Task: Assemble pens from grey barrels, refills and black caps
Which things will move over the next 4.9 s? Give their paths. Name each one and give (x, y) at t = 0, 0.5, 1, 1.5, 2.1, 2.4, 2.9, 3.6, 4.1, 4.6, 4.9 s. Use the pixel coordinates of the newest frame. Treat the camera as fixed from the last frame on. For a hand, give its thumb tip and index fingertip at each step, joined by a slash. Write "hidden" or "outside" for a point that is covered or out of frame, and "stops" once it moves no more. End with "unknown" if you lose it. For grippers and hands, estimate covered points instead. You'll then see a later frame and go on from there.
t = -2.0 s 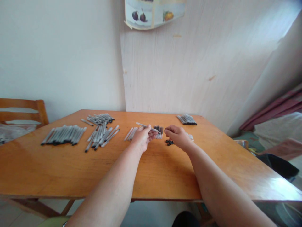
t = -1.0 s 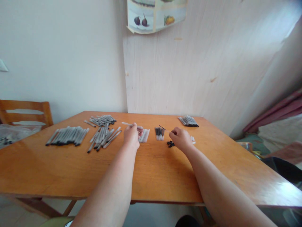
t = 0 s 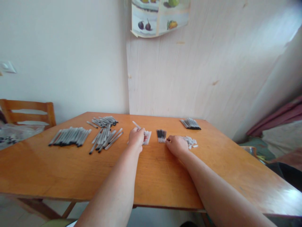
grey pen barrel: (139, 127) (140, 125) (137, 127) (134, 133) (133, 134) (133, 135) stops
grey pen barrel: hidden hidden hidden hidden hidden hidden hidden hidden (134, 127) (155, 121) (154, 126)
left hand: (145, 129)/(144, 131) (145, 130)/(142, 129) (136, 132)/(135, 131) (135, 138)/(135, 138) (134, 137)/(134, 137) (136, 135)/(135, 134) (122, 136)/(121, 136) (111, 145)/(110, 144) (132, 133)/(131, 132) (162, 130)/(160, 130) (158, 128)/(158, 128)
right hand: (168, 141)/(168, 142) (168, 139)/(168, 141) (170, 137)/(170, 139) (171, 136)/(170, 139) (171, 135)/(171, 138) (171, 135)/(171, 138) (170, 135)/(170, 137) (170, 134)/(170, 137) (171, 133)/(170, 136) (165, 133)/(164, 139) (163, 136)/(163, 141)

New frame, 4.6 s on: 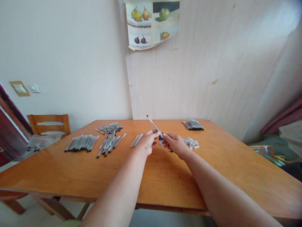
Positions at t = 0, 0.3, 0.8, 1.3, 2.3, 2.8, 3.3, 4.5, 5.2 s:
grey pen barrel: (154, 125) (153, 129) (153, 130) (152, 131) (140, 128) (143, 127) (150, 127) (153, 131) (153, 131)
translucent pen cap: hidden hidden hidden hidden (172, 130) (188, 139) hidden hidden hidden
left hand: (160, 133)/(159, 133) (157, 132)/(158, 132) (156, 131)/(156, 132) (157, 131)/(157, 133) (146, 127)/(145, 130) (149, 129)/(148, 130) (153, 133)/(151, 132) (158, 131)/(159, 133) (158, 131)/(157, 133)
right hand: (164, 135)/(163, 142) (161, 138)/(162, 144) (160, 138)/(162, 143) (161, 139)/(163, 144) (174, 133)/(174, 136) (189, 140)/(189, 141) (189, 134)/(188, 136) (166, 135)/(164, 141) (164, 136)/(165, 141)

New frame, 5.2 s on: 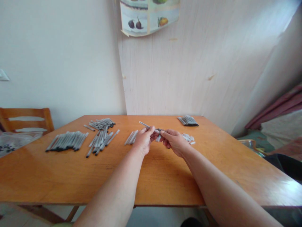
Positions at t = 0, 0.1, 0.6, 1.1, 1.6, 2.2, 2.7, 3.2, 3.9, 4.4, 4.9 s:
grey pen barrel: (150, 127) (150, 127) (150, 128) (150, 128) (150, 129) (151, 130) (150, 131) (149, 131) (149, 131) (149, 131) (128, 127)
small pen tip: hidden hidden hidden hidden hidden (162, 136) (163, 137) (176, 137) hidden hidden hidden
black ink refill: hidden hidden hidden hidden hidden hidden hidden hidden hidden (162, 136) (157, 132)
left hand: (155, 127)/(154, 130) (155, 127)/(154, 130) (155, 127)/(154, 130) (155, 127)/(154, 130) (155, 128)/(155, 131) (157, 129)/(156, 132) (155, 129)/(156, 132) (152, 128)/(154, 131) (153, 129)/(154, 132) (154, 129)/(155, 131) (133, 124)/(134, 126)
right hand: (162, 132)/(162, 138) (162, 132)/(161, 138) (160, 134)/(163, 138) (161, 133)/(163, 137) (162, 133)/(164, 138) (162, 137)/(165, 139) (163, 139)/(164, 140) (177, 138)/(179, 140) (178, 137)/(178, 139) (165, 137)/(167, 140) (169, 137)/(170, 139)

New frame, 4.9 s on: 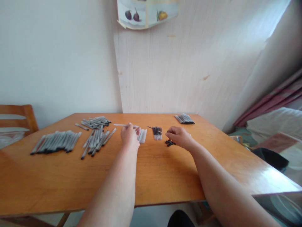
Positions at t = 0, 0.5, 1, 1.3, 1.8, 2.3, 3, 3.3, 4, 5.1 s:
grey pen barrel: (126, 125) (131, 123) (132, 123) (133, 123) (133, 123) (137, 122) (143, 128) (145, 133) stops
black ink refill: (156, 130) (164, 131) (161, 133) stops
left hand: (131, 123)/(132, 125) (138, 124)/(135, 124) (140, 124)/(137, 124) (140, 124)/(137, 124) (140, 124)/(137, 124) (143, 126)/(141, 126) (141, 133)/(141, 131) (142, 137)/(142, 136) (144, 137)/(142, 135) (145, 138)/(144, 139)
right hand: (168, 135)/(169, 137) (169, 135)/(170, 137) (165, 137)/(166, 139) (168, 133)/(166, 131) (164, 137)/(162, 131) (167, 140)/(164, 140) (169, 137)/(167, 137) (170, 134)/(168, 134) (176, 129)/(173, 129) (176, 130)/(173, 129)

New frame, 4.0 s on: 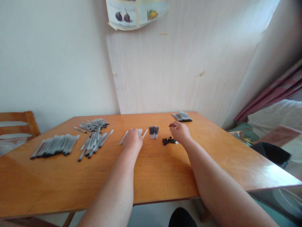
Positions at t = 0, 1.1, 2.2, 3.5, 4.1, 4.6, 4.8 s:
grey pen barrel: (106, 139) (106, 139) (106, 139) (106, 139) (109, 138) (120, 130) (135, 123)
left hand: (141, 137)/(138, 135) (141, 138)/(141, 139) (142, 137)/(141, 137) (106, 138)/(105, 139) (107, 141)/(108, 141) (121, 134)/(122, 136) (137, 128)/(137, 129)
right hand: (173, 128)/(170, 127) (172, 128)/(169, 128) (176, 122)/(175, 124) (171, 122)/(174, 129) (171, 122)/(174, 130) (162, 128)/(165, 135) (157, 132)/(161, 138)

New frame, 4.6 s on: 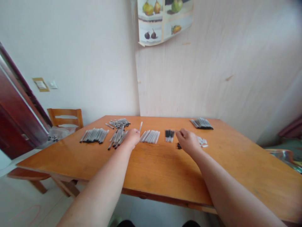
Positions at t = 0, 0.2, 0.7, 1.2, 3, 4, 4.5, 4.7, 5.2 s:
grey pen barrel: (140, 129) (154, 124) (160, 124) (159, 125) (164, 128) (159, 128) stops
left hand: (140, 133)/(141, 134) (154, 129)/(155, 130) (163, 130)/(163, 130) (163, 128)/(164, 128) (164, 131)/(167, 132) (161, 128)/(162, 129) stops
right hand: (178, 132)/(180, 139) (173, 134)/(176, 141) (169, 136)/(166, 140) (171, 133)/(169, 140) unknown

